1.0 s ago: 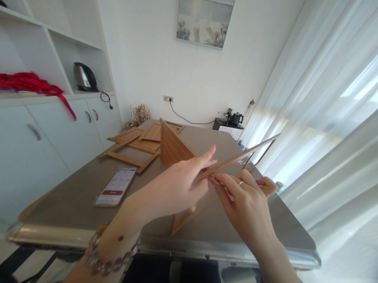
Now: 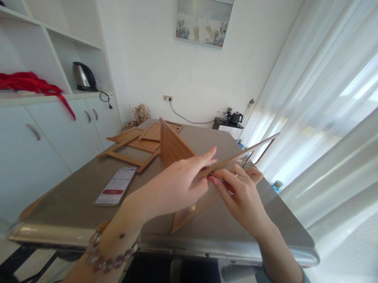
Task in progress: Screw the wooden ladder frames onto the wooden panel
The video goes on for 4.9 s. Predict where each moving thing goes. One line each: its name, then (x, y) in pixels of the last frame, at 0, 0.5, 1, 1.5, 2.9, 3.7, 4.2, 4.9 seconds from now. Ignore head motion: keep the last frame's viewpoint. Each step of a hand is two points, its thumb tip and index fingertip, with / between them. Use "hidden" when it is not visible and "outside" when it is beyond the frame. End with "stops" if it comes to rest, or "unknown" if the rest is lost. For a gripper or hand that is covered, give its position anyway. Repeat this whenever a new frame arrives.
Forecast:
small metal hex key: (221, 182) (219, 181) hidden hidden hidden (235, 181) (216, 175) (213, 175)
left hand: (208, 179)/(217, 149) (208, 180)/(217, 151) (208, 179)/(217, 149) (207, 178)/(216, 148) (209, 170)/(206, 153) (208, 169)/(202, 152) (207, 170)/(204, 154) (207, 172)/(206, 156)
right hand: (214, 178)/(213, 183) (208, 182)/(213, 187) (215, 168)/(234, 175) (230, 163)/(234, 167) (210, 166)/(219, 164) (239, 186)/(236, 184) (219, 180)/(222, 188) (215, 178)/(220, 193)

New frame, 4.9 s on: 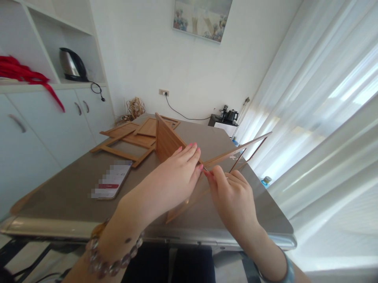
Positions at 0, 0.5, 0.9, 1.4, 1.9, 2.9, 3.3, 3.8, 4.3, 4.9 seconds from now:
small metal hex key: (206, 170) (209, 174) (208, 172) (207, 170) (209, 172) (211, 176) (208, 172) (208, 173) (213, 176) (209, 172)
right hand: (209, 173)/(212, 187) (212, 181)/(213, 182) (215, 185)/(210, 186) (215, 184)/(206, 172) (215, 179)/(217, 197) (216, 190)/(212, 187) (204, 204)/(214, 180) (211, 182)/(214, 184) (232, 172)/(202, 187) (213, 181)/(211, 202)

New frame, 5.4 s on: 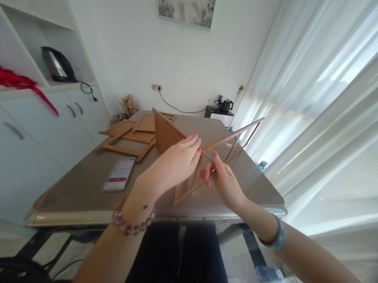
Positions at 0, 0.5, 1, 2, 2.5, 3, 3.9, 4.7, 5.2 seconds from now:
right hand: (215, 152)/(205, 179) (209, 175)/(211, 162) (210, 170)/(210, 164) (208, 164)/(218, 168) (207, 154)/(208, 174) (214, 150)/(211, 159) (212, 173)/(208, 157) (219, 155)/(214, 177) (215, 161)/(215, 173)

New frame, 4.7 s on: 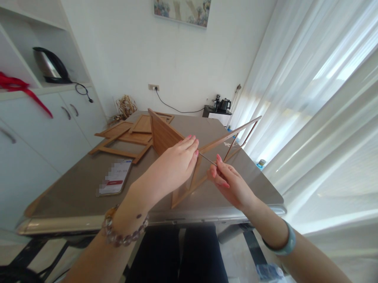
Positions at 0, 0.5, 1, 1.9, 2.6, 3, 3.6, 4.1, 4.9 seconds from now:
small metal hex key: (207, 159) (205, 157) (202, 156) (206, 161) (206, 159) (207, 160) (204, 158) (206, 157) (201, 155)
left hand: (196, 153)/(199, 141) (197, 153)/(199, 141) (196, 154)/(198, 141) (191, 153)/(193, 145) (195, 155)/(193, 147) stops
right hand: (216, 155)/(211, 179) (212, 162)/(213, 174) (208, 158)/(209, 165) (207, 152)/(205, 177) (212, 160)/(215, 172) (216, 158)/(206, 175) (208, 161)/(206, 177) (207, 154)/(199, 173) (206, 156)/(197, 176)

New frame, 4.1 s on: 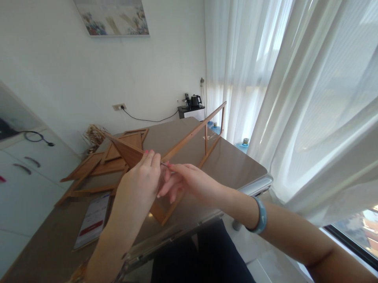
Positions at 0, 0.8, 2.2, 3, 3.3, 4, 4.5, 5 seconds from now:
right hand: (168, 161)/(162, 186) (169, 164)/(169, 186) (173, 167)/(180, 171) (169, 159)/(158, 189) (170, 176)/(171, 171) (175, 165)/(174, 179) (170, 168)/(170, 189) (171, 179)/(173, 166)

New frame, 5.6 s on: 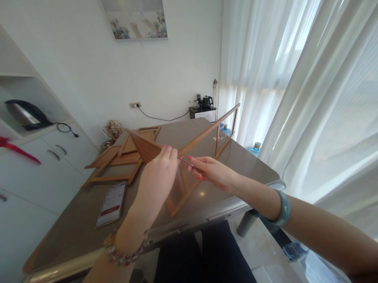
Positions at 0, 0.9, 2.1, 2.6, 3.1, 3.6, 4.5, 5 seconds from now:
right hand: (185, 154)/(189, 174) (194, 166)/(194, 173) (185, 161)/(190, 178) (189, 161)/(180, 169) (186, 160)/(193, 168) (188, 158)/(200, 178) (226, 166)/(221, 167) (221, 174)/(217, 175)

